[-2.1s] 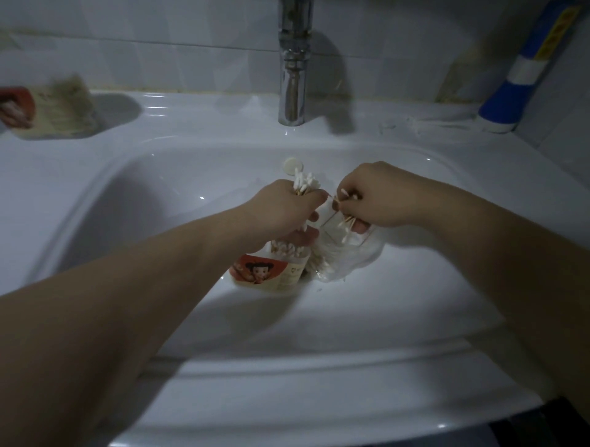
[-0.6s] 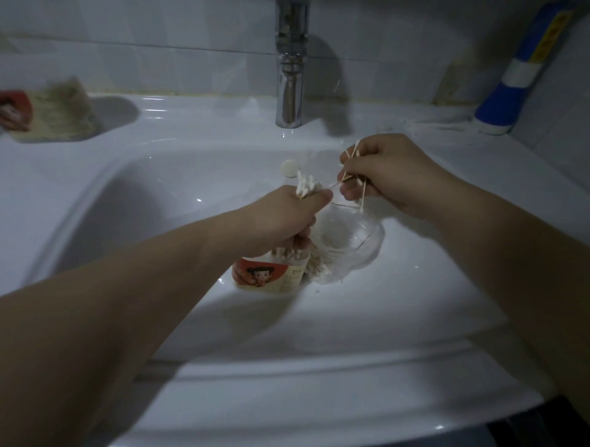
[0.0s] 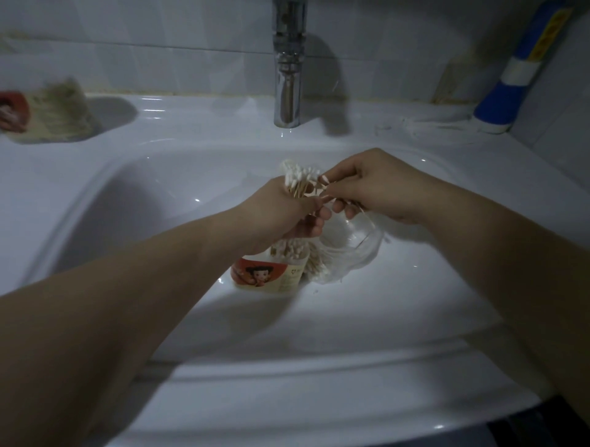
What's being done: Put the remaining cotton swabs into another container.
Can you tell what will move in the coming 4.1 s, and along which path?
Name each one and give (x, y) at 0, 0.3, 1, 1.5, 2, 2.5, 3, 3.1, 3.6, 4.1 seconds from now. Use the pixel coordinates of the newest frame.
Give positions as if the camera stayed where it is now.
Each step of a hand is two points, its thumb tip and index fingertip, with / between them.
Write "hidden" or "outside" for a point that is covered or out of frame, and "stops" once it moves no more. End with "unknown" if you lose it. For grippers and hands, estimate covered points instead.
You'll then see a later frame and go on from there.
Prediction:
large bundle of cotton swabs: (301, 182) (305, 187) (289, 180) (302, 186) (312, 195) (305, 189) (303, 183) (303, 183) (299, 182) (305, 185)
small bunch of cotton swabs: (324, 191) (324, 193) (351, 203) (329, 190) (337, 192) (339, 184) (321, 178) (321, 179) (330, 187) hidden
left hand: (319, 201)/(329, 201) (316, 204)/(326, 204) (298, 197)/(306, 202) (313, 201)/(320, 203) (326, 213)/(329, 218) (326, 198)/(332, 214) (327, 201)/(332, 202) (326, 201)/(331, 202) (320, 198)/(332, 196) (321, 198)/(331, 203)
right hand: (330, 192)/(321, 189) (338, 195)/(329, 194) (361, 203)/(343, 202) (334, 200)/(323, 189) (332, 206)/(326, 202) (329, 200)/(317, 177) (328, 175)/(312, 167) (330, 171)/(311, 169) (349, 182)/(326, 170) (325, 193)/(310, 168)

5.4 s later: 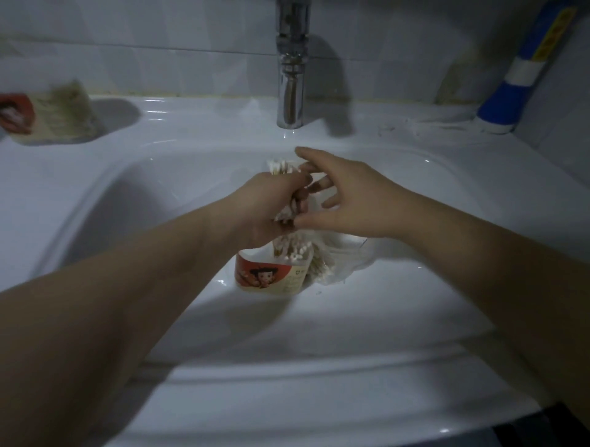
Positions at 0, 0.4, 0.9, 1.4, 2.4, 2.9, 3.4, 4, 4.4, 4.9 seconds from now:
large bundle of cotton swabs: (284, 172) (287, 174) (294, 179) (302, 190) (299, 191) (307, 183) (302, 181) (292, 175) (300, 182) (292, 177)
clear plastic bag: (343, 256) (343, 256) (333, 273) (333, 255) (352, 243) stops
small bunch of cotton swabs: hidden hidden hidden hidden (339, 182) (335, 174) (336, 170) (329, 167) hidden hidden
left hand: (308, 181)/(313, 186) (318, 180)/(308, 189) (325, 189)/(316, 199) (326, 208)/(324, 212) (309, 219)/(306, 217) (337, 206)/(336, 203) (344, 205)/(340, 197) (327, 190)/(330, 188) (327, 193)/(325, 198) (322, 198)/(313, 187)
right hand: (294, 220)/(293, 154) (341, 243)/(328, 250) (317, 254)/(334, 261) (335, 233)/(342, 239) (329, 185)/(326, 174) (326, 173)/(322, 159) (324, 172)/(323, 134) (319, 165)/(312, 168) (329, 172)/(318, 175) (330, 249)/(331, 255)

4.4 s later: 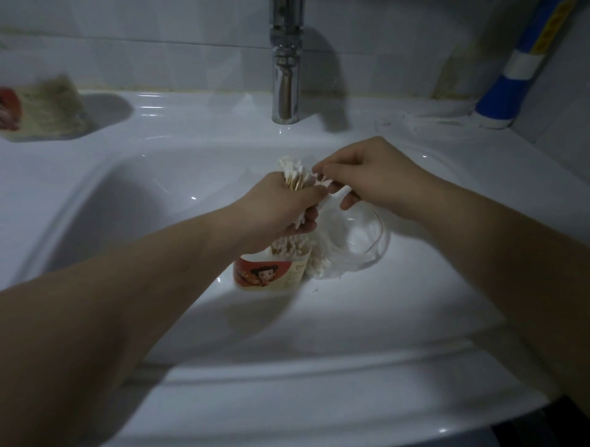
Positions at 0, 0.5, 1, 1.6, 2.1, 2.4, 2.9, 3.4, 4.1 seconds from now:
large bundle of cotton swabs: (295, 178) (287, 173) (297, 178) (300, 178) (296, 182) (294, 182) (303, 168) stops
clear plastic bag: (349, 241) (349, 241) (332, 274) (341, 248) (342, 239) (343, 236) (352, 240) stops
small bunch of cotton swabs: hidden hidden hidden hidden (338, 200) (343, 184) (336, 167) (328, 170) hidden
left hand: (323, 189)/(321, 195) (318, 194)/(309, 183) (322, 203)/(317, 194) (332, 201)/(318, 200) (301, 214)/(302, 208) (298, 210)/(299, 209) (340, 190)/(347, 180) (320, 188)/(327, 184) (322, 192)/(326, 188)
right hand: (325, 168)/(313, 171) (327, 246)/(327, 252) (317, 249)/(330, 256) (339, 210)/(340, 225) (322, 195)/(326, 205) (334, 170)/(336, 185) (326, 162)/(320, 172) (331, 148)/(328, 157) (327, 178)/(324, 177)

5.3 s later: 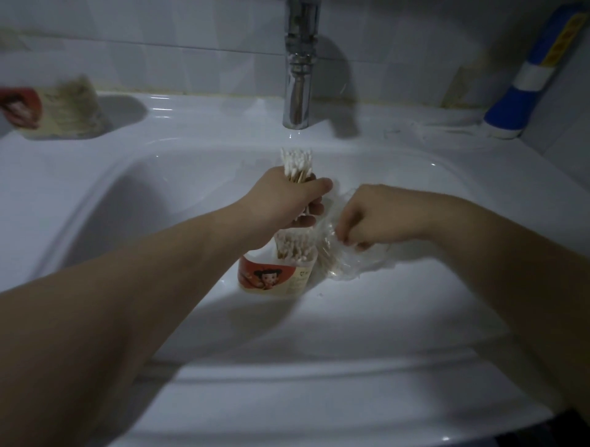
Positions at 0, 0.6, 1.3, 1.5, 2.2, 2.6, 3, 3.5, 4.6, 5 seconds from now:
large bundle of cotton swabs: (297, 170) (309, 180) (309, 184) (309, 191) (314, 170) (319, 178) (315, 172) (298, 162) (311, 168) (304, 166)
clear plastic bag: (354, 253) (343, 275) (345, 262) (346, 264) (355, 242) (359, 250) stops
small bunch of cotton swabs: hidden hidden (335, 231) (338, 232) (347, 179) (346, 178) (349, 176) (355, 173) (368, 147) (338, 172)
left hand: (328, 180)/(321, 187) (334, 203)/(326, 204) (317, 219)/(312, 214) (312, 219)/(303, 217) (349, 177)/(339, 193) (342, 212)/(348, 194) (343, 204)/(329, 196) (316, 179)/(317, 183) (326, 186)/(327, 193) (325, 168)/(340, 183)
right hand: (349, 239)/(338, 244) (345, 289)/(346, 280) (335, 234)/(331, 243) (337, 234)/(330, 241) (344, 179)/(338, 174) (344, 174)/(335, 167) (356, 160)/(352, 154) (366, 155)/(362, 149) (367, 139)/(364, 137) (332, 167)/(328, 163)

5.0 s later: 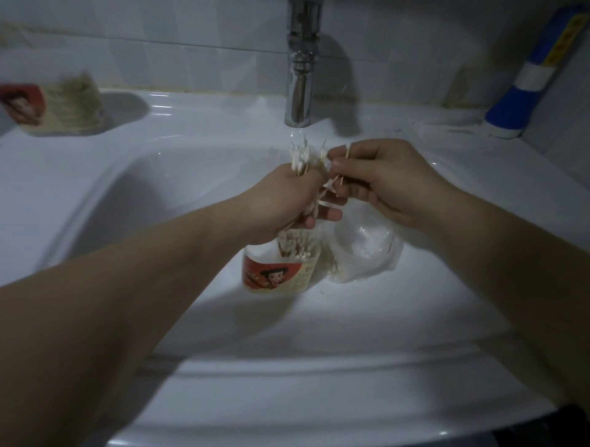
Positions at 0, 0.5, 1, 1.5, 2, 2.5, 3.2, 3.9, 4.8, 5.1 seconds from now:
large bundle of cotton swabs: (306, 164) (311, 165) (298, 157) (258, 141) (281, 155) (312, 174) (309, 176) (310, 197) (295, 170) (301, 176)
left hand: (327, 165)/(341, 181) (336, 179)/(339, 182) (323, 159)/(322, 181) (282, 141)/(286, 152) (307, 160)/(309, 173) (339, 191)/(351, 187) (334, 187)/(347, 186) (333, 197)/(352, 197) (324, 177)/(318, 179) (329, 188)/(323, 193)
right hand: (334, 165)/(330, 161) (330, 157)/(333, 130) (290, 232)/(318, 124) (313, 199)/(319, 213) (298, 204)/(316, 183) (304, 239)/(302, 133) (297, 240)/(296, 130) (296, 244)/(282, 159) (346, 213)/(346, 227) (341, 247)/(337, 255)

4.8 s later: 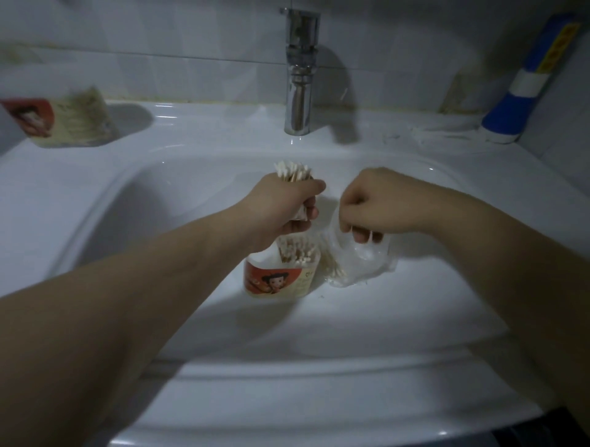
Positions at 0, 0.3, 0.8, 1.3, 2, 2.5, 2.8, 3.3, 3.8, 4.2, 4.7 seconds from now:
large bundle of cotton swabs: (294, 177) (300, 183) (309, 192) (301, 185) (293, 178) (299, 186) (296, 185) (324, 194) (324, 195) (315, 197) (315, 202)
clear plastic bag: (357, 254) (357, 254) (350, 276) (358, 212) (361, 200) (361, 210) (365, 214) (362, 250) (364, 253) (357, 263) (360, 245)
small bunch of cotton swabs: hidden hidden hidden hidden hidden hidden hidden hidden hidden (349, 227) (355, 181)
left hand: (323, 184)/(317, 186) (328, 195)/(322, 199) (333, 206)/(326, 211) (323, 202)/(318, 198) (320, 196)/(313, 186) (309, 213)/(311, 205) (308, 204)/(301, 201) (362, 212)/(334, 220) (363, 209)/(336, 222) (332, 225)/(322, 219) (321, 224)/(317, 221)
right hand: (344, 218)/(345, 232) (341, 252)/(337, 260) (332, 274)/(342, 278) (352, 208)/(342, 208) (349, 203)/(343, 204) (334, 217)/(331, 209) (359, 206)/(337, 203) (354, 229)/(334, 239) (353, 229)/(348, 240) (338, 231)/(346, 245) (346, 160)/(334, 163)

